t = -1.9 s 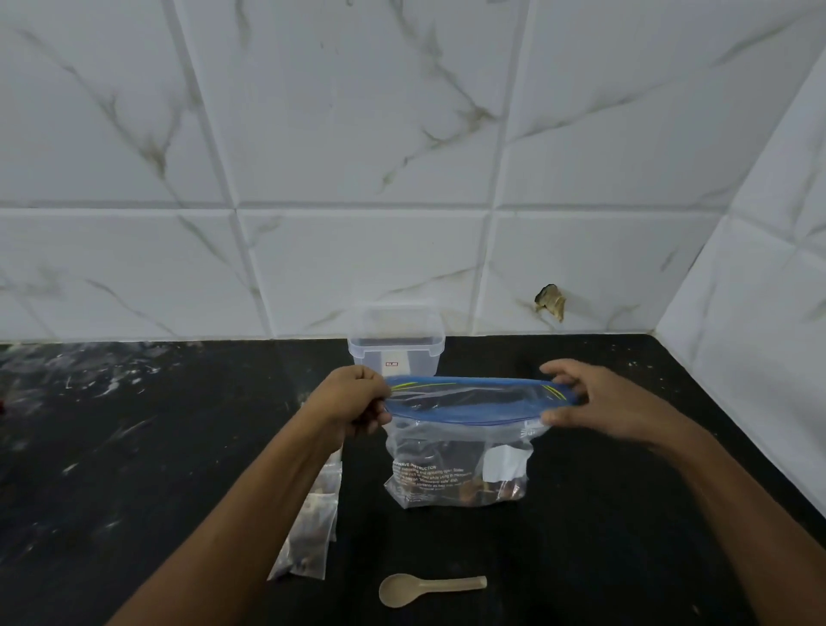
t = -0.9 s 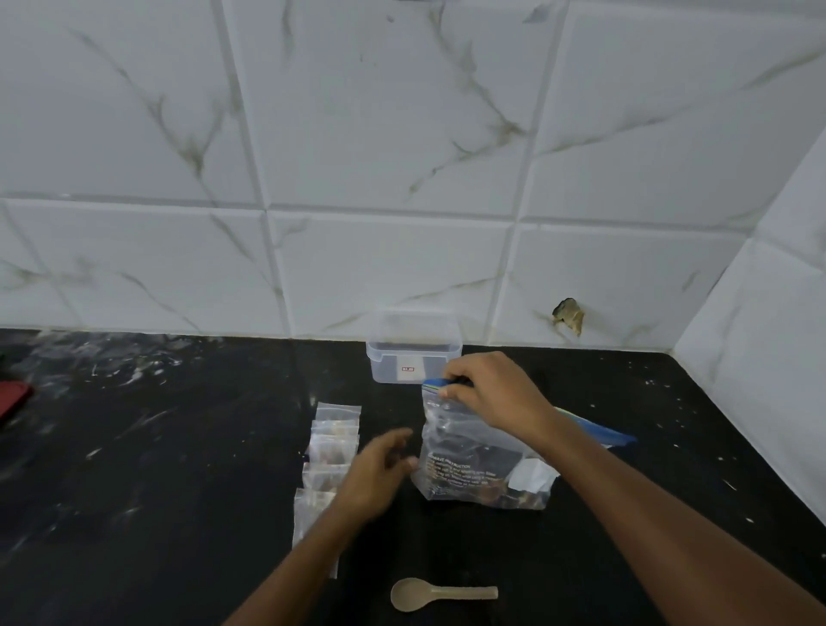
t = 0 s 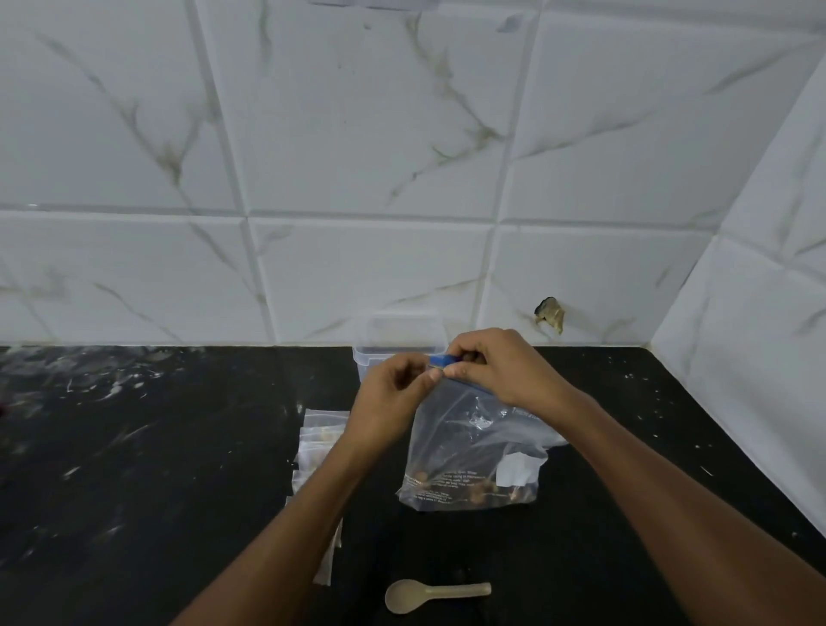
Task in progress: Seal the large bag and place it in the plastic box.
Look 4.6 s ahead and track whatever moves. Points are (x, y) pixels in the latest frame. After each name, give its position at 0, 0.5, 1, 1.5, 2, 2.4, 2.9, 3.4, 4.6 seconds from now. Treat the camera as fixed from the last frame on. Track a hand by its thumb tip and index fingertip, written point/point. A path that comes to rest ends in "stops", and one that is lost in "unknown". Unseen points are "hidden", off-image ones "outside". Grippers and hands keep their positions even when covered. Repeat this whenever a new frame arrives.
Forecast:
large clear zip bag with blue seal: (472, 443) (467, 436) (459, 442) (483, 449) (484, 435) (477, 437) (467, 476) (465, 496) (543, 480)
left hand: (436, 371)/(442, 367) (392, 367)/(397, 363) (557, 392)/(553, 394) (580, 372)/(569, 367) (424, 369)/(389, 335) (401, 414)/(402, 430) (400, 465)/(401, 436) (403, 475)/(403, 453) (399, 410)/(398, 386)
right hand: (443, 370)/(442, 364) (565, 412)/(566, 413) (555, 421)/(555, 402) (519, 498)/(521, 483) (547, 437)/(538, 431) (550, 448)/(545, 432) (543, 487)/(539, 453) (541, 509)/(537, 490) (648, 401)/(654, 373)

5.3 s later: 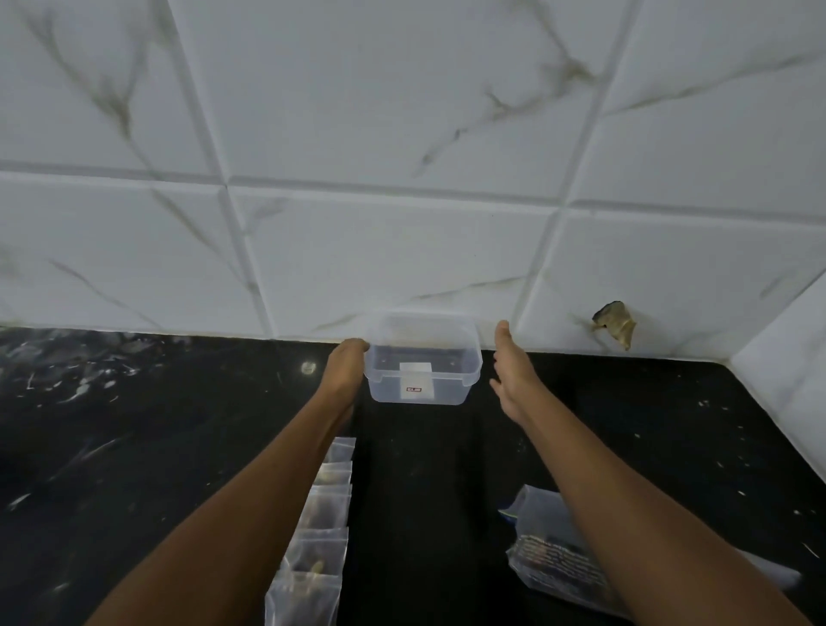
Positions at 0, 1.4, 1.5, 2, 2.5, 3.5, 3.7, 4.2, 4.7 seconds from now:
large clear zip bag with blue seal: (568, 552) (568, 552) (568, 552) (615, 557) (608, 555) (499, 413) (456, 409) (441, 425) (437, 423)
clear plastic box: (422, 368) (441, 470) (445, 476) (441, 487) stops
left hand: (365, 353)/(378, 362) (376, 459)/(376, 451) (394, 466)/(378, 431) (537, 533)/(530, 478) (533, 517)/(533, 516) (389, 375)/(403, 380) (357, 381)/(367, 389) (368, 420)/(371, 401) (361, 410)/(369, 388)
right hand: (500, 323)/(492, 341) (516, 426)/(516, 448) (554, 441)/(553, 444) (739, 556)/(752, 531) (754, 607)/(757, 558) (639, 394)/(635, 387) (576, 387)/(577, 391) (517, 421)/(530, 408) (493, 430)/(515, 378)

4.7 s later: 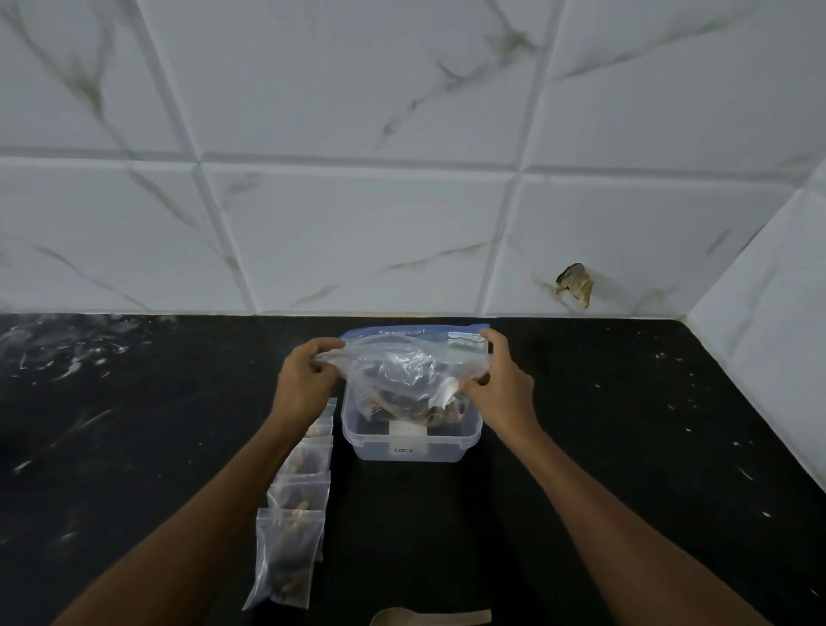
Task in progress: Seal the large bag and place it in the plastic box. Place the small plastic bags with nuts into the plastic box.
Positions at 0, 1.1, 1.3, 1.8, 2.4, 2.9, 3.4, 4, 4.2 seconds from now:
small clear bag of nuts: (287, 558) (287, 558) (287, 558) (287, 558) (287, 558) (281, 564) (299, 529) (435, 392) (440, 402)
left hand: (338, 366)/(345, 347) (381, 395)/(385, 356) (377, 389)/(381, 359) (357, 370)/(335, 327) (261, 511)/(263, 517) (267, 563)/(273, 570) (288, 526)/(306, 521) (416, 376)/(423, 385) (425, 396)/(431, 409)
right hand: (460, 380)/(478, 333) (444, 398)/(446, 362) (448, 391)/(453, 362) (447, 379)/(457, 332) (329, 510)/(334, 508) (277, 552)/(307, 551) (302, 524)/(314, 507) (456, 375)/(449, 395) (453, 390)/(458, 407)

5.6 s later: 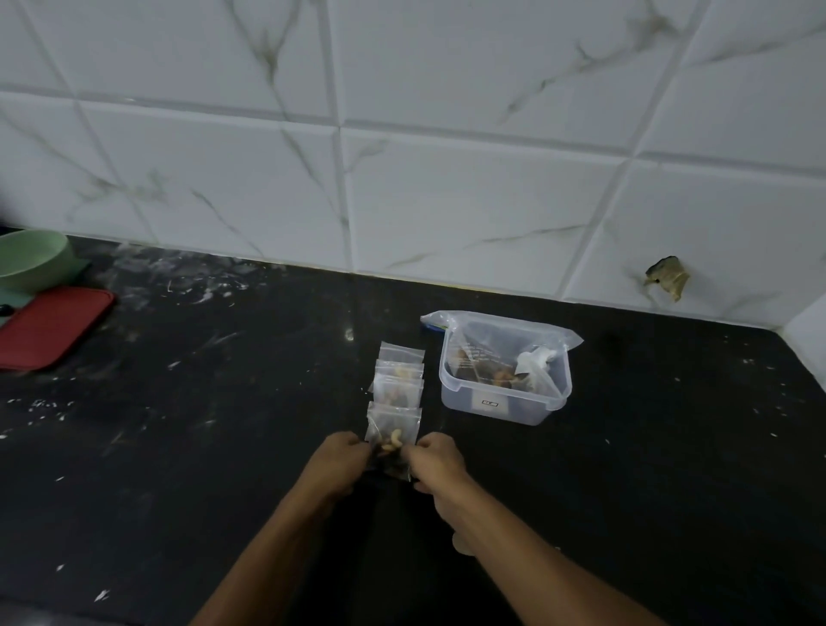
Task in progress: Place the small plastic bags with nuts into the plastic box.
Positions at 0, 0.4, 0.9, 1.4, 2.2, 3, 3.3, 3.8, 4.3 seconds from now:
small clear bag of nuts: (392, 436) (393, 431) (515, 336) (519, 375) (530, 374) stops
small clear bag of nuts: (396, 392) (396, 392) (396, 392) (396, 392) (396, 392) (401, 402) (466, 349) (510, 359) (509, 371)
left hand: (370, 446)/(374, 461) (378, 453)/(399, 442) (496, 335)/(516, 332) (513, 370)/(518, 379) (392, 360)/(398, 352) (392, 435)/(410, 421) (455, 372)/(472, 362) (494, 354)/(502, 367) (503, 376)/(507, 381)
right hand: (400, 445)/(405, 449) (385, 444)/(387, 427) (524, 330)/(512, 335) (523, 369)/(526, 375) (432, 389)/(421, 395) (393, 424)/(392, 413) (460, 348)/(450, 347) (502, 371)/(512, 372) (513, 368)/(513, 374)

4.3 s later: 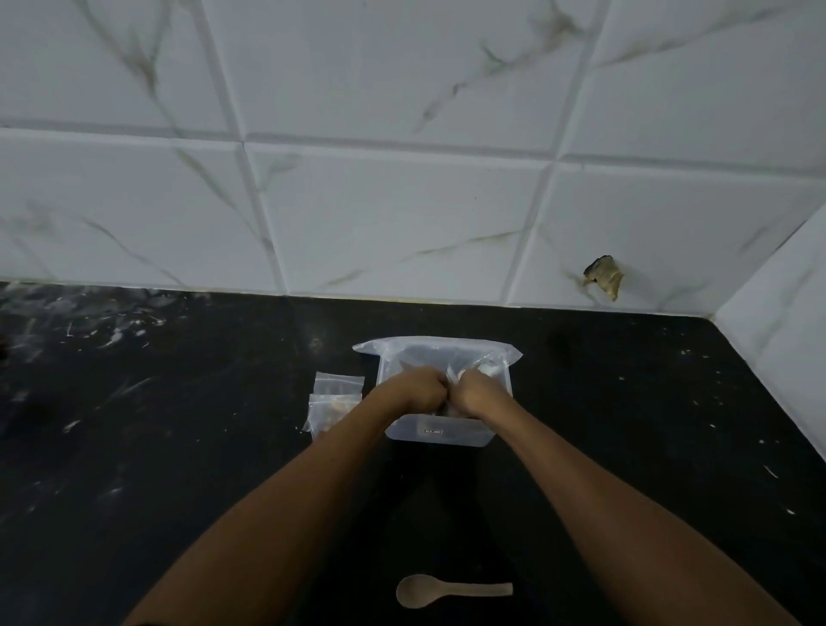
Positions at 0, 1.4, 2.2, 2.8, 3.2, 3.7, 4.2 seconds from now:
small clear bag of nuts: (328, 413) (321, 434) (437, 391) (444, 403) (441, 401) stops
small clear bag of nuts: (338, 385) (338, 385) (338, 385) (338, 385) (332, 393) (326, 404) (315, 393)
left hand: (444, 400)/(450, 404) (310, 447)/(324, 446) (416, 370)/(431, 385) (435, 397)/(434, 409) (369, 346)/(384, 360) (303, 393)/(314, 399) (300, 401)/(314, 400)
right hand: (455, 390)/(457, 394) (313, 447)/(314, 433) (428, 378)/(437, 388) (440, 401)/(443, 406) (419, 359)/(419, 365) (334, 404)/(326, 407) (298, 406)/(327, 381)

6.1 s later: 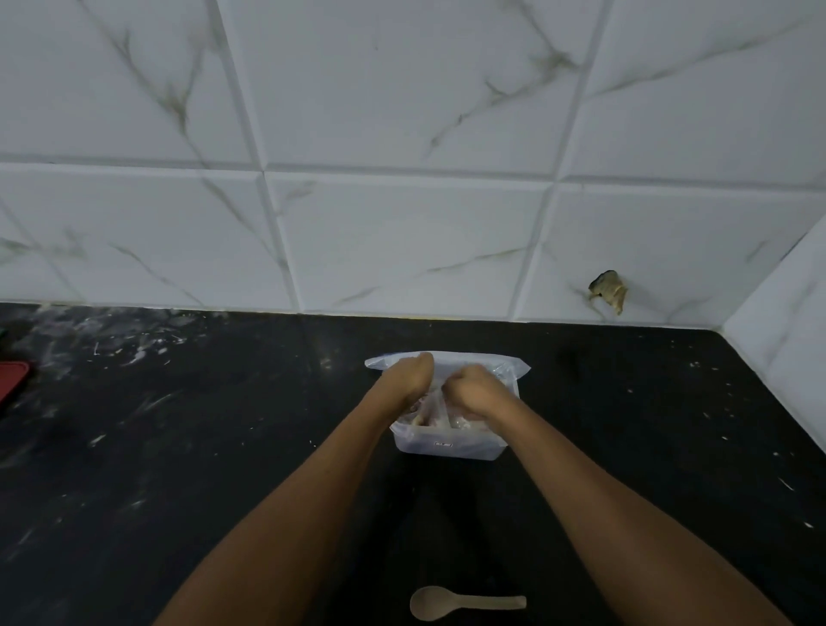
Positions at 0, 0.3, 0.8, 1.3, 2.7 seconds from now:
large clear zip bag with blue seal: (449, 364) (447, 376) (448, 374) (445, 346) (438, 306)
clear plastic box: (450, 427) (450, 427) (454, 418) (450, 386) (443, 336)
small clear bag of nuts: (497, 407) (497, 407) (497, 407) (493, 377) (478, 328)
small clear bag of nuts: (482, 408) (482, 408) (482, 408) (478, 378) (465, 329)
small clear bag of nuts: (463, 411) (463, 411) (463, 411) (460, 378) (451, 329)
small clear bag of nuts: (446, 411) (446, 411) (446, 411) (444, 379) (437, 328)
small clear bag of nuts: (432, 405) (429, 412) (429, 412) (427, 380) (424, 331)
left hand: (425, 360)/(427, 381) (377, 361)/(392, 364) (383, 382)/(416, 393) (379, 357)/(414, 367) (377, 312)/(412, 322)
right hand: (445, 388)/(444, 399) (532, 362)/(516, 366) (525, 394)/(502, 400) (519, 365)/(501, 371) (500, 313)/(489, 327)

